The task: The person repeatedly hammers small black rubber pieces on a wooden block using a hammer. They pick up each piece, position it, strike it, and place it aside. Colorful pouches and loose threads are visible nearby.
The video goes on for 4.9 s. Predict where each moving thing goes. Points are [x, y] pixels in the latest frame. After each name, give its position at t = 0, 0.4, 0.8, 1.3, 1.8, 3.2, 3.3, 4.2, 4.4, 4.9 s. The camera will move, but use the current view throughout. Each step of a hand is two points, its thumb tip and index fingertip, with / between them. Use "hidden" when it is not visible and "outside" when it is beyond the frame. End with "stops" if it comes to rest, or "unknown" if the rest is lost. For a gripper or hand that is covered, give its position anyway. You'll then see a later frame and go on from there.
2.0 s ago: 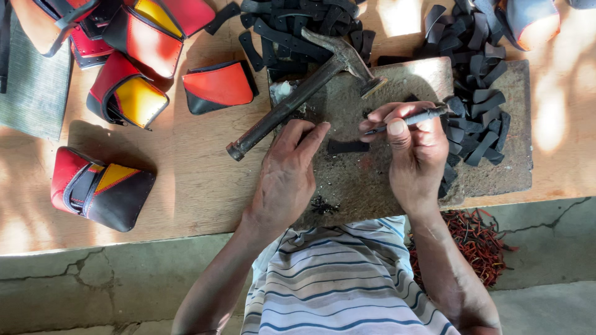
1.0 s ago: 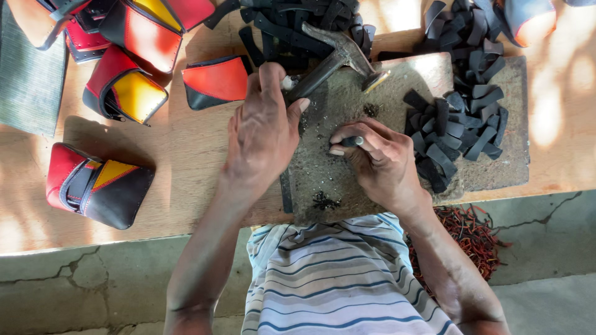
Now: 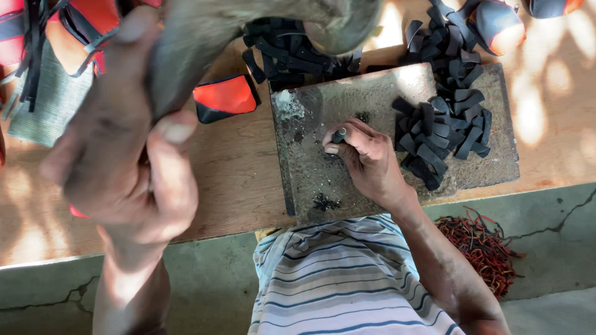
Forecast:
metal claw hammer: [191, 51] [297, 85] [311, 113] [302, 121] stops
metal hole punch: [339, 136] [344, 132] [357, 133] [403, 115] [360, 119] [299, 79] [294, 83] [373, 72] [421, 62] [401, 75]
small black rubber strip: [330, 139] [330, 139] [330, 139] [348, 137] [318, 10] hidden hidden hidden hidden hidden
left hand: [182, 120]/[189, 63] [286, 121]/[283, 83] [319, 146]/[314, 115] [335, 150]/[336, 142] [275, 39]/[278, 20] [263, 91]/[268, 77] [263, 91]/[269, 77] [304, 122]/[306, 113] [369, 162]/[391, 137] [364, 148]/[367, 134]
right hand: [334, 146]/[332, 125] [338, 143]/[330, 135] [344, 144]/[345, 134] [384, 113]/[390, 107] [358, 118]/[356, 107] [296, 84]/[295, 75] [293, 86]/[287, 77] [368, 70]/[370, 63] [420, 61]/[423, 54] [383, 83]/[398, 70]

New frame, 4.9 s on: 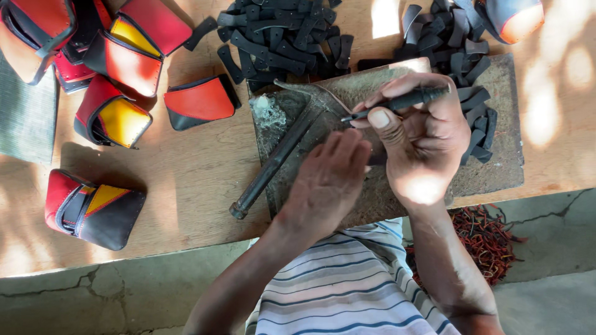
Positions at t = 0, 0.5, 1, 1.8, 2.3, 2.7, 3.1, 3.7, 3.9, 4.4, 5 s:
metal claw hammer: [292, 138] [292, 138] [292, 138] [292, 138] [292, 138] [286, 139] [261, 119] [279, 161] [238, 124] [275, 90] [294, 101]
metal hole punch: [396, 103] [375, 143] [355, 150] [343, 152] [340, 157] [328, 151] [328, 154] [331, 156] [332, 157] [335, 151] [392, 130]
small black rubber strip: [374, 159] [335, 161] [317, 163] [317, 163] [317, 163] [317, 163] [317, 163] [317, 163] [317, 163] [317, 163] [343, 154]
left hand: [358, 165]/[361, 152] [323, 173]/[319, 135] [292, 167]/[289, 145] [235, 160]/[226, 139] [248, 158]/[239, 135] [276, 162]/[253, 154] [252, 156]/[246, 150] [213, 189]/[260, 146] [182, 200]/[181, 149] [249, 132]/[250, 88] [336, 170]/[341, 142]
right hand: [375, 113]/[393, 97] [359, 149]/[363, 134] [341, 154]/[343, 144] [329, 155]/[329, 148] [335, 159]/[326, 156] [340, 160]/[320, 154] [339, 162]/[325, 157] [327, 162]/[319, 155] [335, 159]/[324, 151] [326, 160]/[322, 156] [376, 132]/[379, 127]

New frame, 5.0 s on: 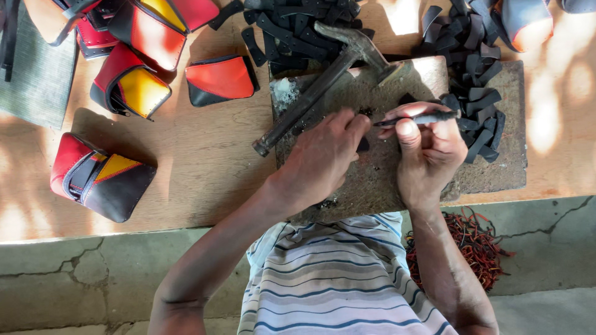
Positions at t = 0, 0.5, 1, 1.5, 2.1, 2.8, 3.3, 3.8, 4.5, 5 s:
metal claw hammer: [321, 84] [321, 84] [321, 84] [321, 84] [321, 84] [323, 91] [323, 76] [313, 120] [303, 64] [318, 109]
metal hole punch: [416, 119] [418, 118] [378, 128] [358, 131] [351, 135] [353, 138] [351, 139] [346, 140] [348, 138] [382, 127]
small black rubber strip: [361, 143] [344, 157] [343, 145] [330, 148] stops
left hand: [353, 158]/[362, 130] [342, 140]/[325, 129] [332, 159]/[320, 100] [271, 133]/[263, 98] [232, 129]/[223, 109] [309, 128]/[293, 105] [312, 86]/[289, 72] [250, 150]/[272, 116] [244, 126]/[252, 82] [320, 138]/[307, 113]
right hand: [401, 119]/[403, 116] [403, 118]/[406, 110] [360, 131]/[362, 125] [338, 140]/[338, 132] [335, 143]/[335, 135] [357, 150]/[333, 140] [356, 149]/[333, 139] [344, 151]/[346, 149] [343, 145]/[341, 143] [365, 131]/[367, 125]

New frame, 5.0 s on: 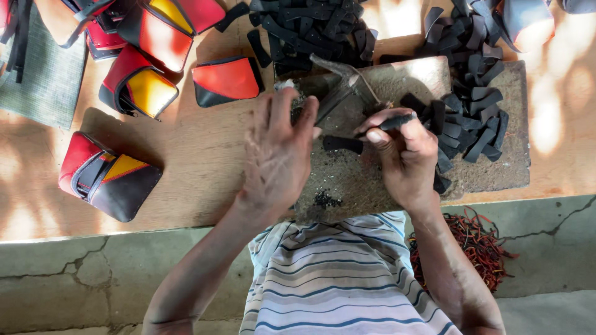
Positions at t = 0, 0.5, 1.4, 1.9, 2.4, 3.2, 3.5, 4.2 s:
metal hole punch: [386, 125] [399, 120] [496, 96] [485, 109] [475, 109] [439, 120] [454, 116] [431, 131]
small black rubber strip: [343, 144] [355, 142] hidden hidden hidden hidden hidden hidden
bunch of black rubber strips: [440, 126] [440, 126] [434, 132] [424, 124] [414, 127] [401, 135] [401, 136] [420, 109]
left hand: [325, 136]/[312, 111] [338, 138]/[352, 129] [451, 200]/[459, 122] [423, 166]/[442, 118] [390, 158]/[402, 119] [353, 151]/[377, 133] [362, 133]/[380, 122] [341, 159]/[343, 103]
right hand: [369, 129]/[372, 123] [382, 126]/[382, 118] [476, 92]/[474, 94] [465, 106]/[463, 102] [454, 109]/[450, 110] [429, 122]/[425, 117] [441, 114]/[436, 117] [419, 134]/[419, 126]

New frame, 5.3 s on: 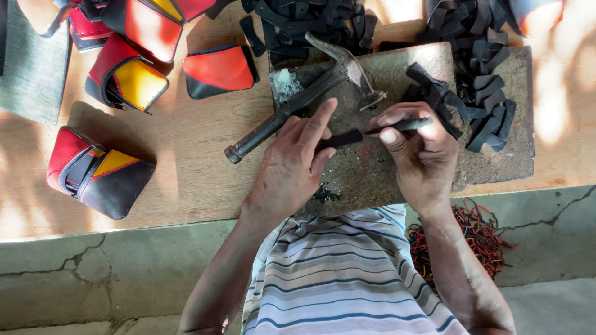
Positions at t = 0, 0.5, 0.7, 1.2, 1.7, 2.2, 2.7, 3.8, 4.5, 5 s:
metal claw hammer: [305, 96] [305, 96] [305, 96] [305, 96] [305, 96] [305, 96] [312, 93] [300, 128] [310, 67] [325, 56]
metal hole punch: [399, 127] [367, 127] [360, 127] [359, 132] [356, 132] [353, 138] [356, 129] [352, 132] [345, 132] [382, 114]
small black rubber strip: [341, 140] [329, 143] stops
left hand: [332, 153]/[330, 100] [330, 156]/[320, 92] [303, 138]/[299, 94] [247, 114]/[239, 80] [250, 111]/[244, 79] [257, 108]/[249, 81] [291, 116]/[272, 103] [264, 178]/[261, 123] [271, 119]/[278, 73] [318, 80]/[337, 61]
right hand: [382, 129]/[385, 123] [349, 133]/[351, 126] [344, 134]/[348, 126] [343, 137]/[343, 131] [361, 141]/[331, 128] [358, 148]/[356, 118] [357, 138]/[337, 115] [348, 140]/[348, 128] [341, 143]/[337, 137] [364, 123]/[360, 117]

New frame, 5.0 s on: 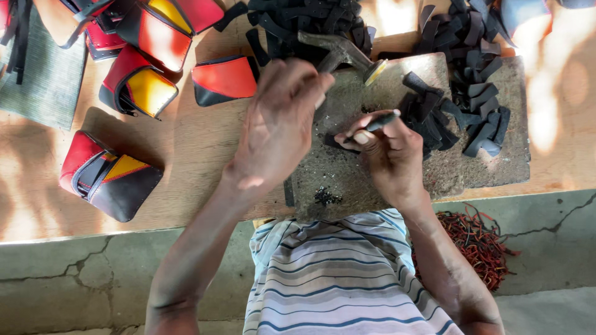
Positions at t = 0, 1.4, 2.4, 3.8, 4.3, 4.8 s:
metal claw hammer: [321, 71] [284, 87] [321, 69] [314, 79] stops
metal hole punch: [375, 124] [347, 129] [355, 128] [404, 125] [367, 135] [360, 136]
left hand: [314, 92]/[332, 75] [257, 128]/[239, 107] [294, 100]/[302, 57] [329, 155]/[353, 107] [332, 160]/[319, 98] [255, 138]/[239, 103]
right hand: [358, 132]/[355, 127] [337, 137]/[344, 136] [339, 137]/[334, 135] [387, 128]/[388, 120] [347, 144]/[349, 134] [341, 145]/[338, 138]

